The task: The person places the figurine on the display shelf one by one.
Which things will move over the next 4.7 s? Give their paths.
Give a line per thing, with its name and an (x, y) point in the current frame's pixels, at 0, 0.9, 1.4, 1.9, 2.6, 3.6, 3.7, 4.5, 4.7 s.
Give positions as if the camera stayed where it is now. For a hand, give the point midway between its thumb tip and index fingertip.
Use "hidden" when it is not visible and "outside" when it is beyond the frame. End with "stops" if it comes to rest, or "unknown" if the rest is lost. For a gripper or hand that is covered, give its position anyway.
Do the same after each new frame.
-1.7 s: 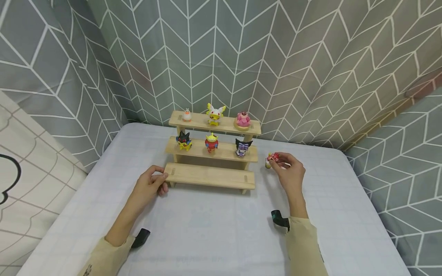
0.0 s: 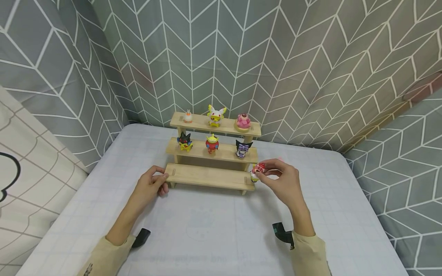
red and white bear figurine: (258, 172) (229, 172) (210, 169) (200, 168) (193, 169) stops
right hand: (258, 170) (227, 172) (208, 169) (198, 167) (190, 168) (212, 167) (216, 167) (248, 155) (262, 153)

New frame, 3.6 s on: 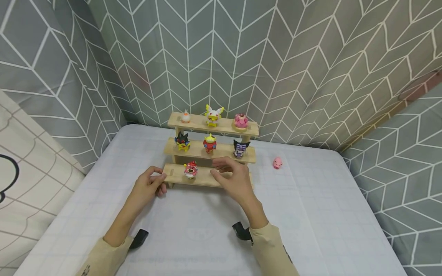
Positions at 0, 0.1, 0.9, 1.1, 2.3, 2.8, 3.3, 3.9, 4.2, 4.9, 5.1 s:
right hand: (210, 167) (213, 167) (246, 155) (259, 153) (280, 159) (280, 164) (279, 164) (279, 165) (277, 166) (274, 163) (274, 159)

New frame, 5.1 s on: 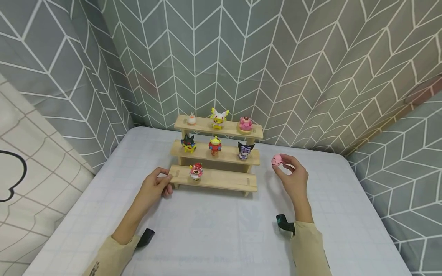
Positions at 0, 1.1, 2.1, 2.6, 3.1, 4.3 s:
small pink pig figurine: (277, 160) (250, 158) (234, 167) (229, 173) (227, 177) (227, 177)
right hand: (278, 161) (249, 160) (233, 170) (227, 176) (226, 180) (238, 181)

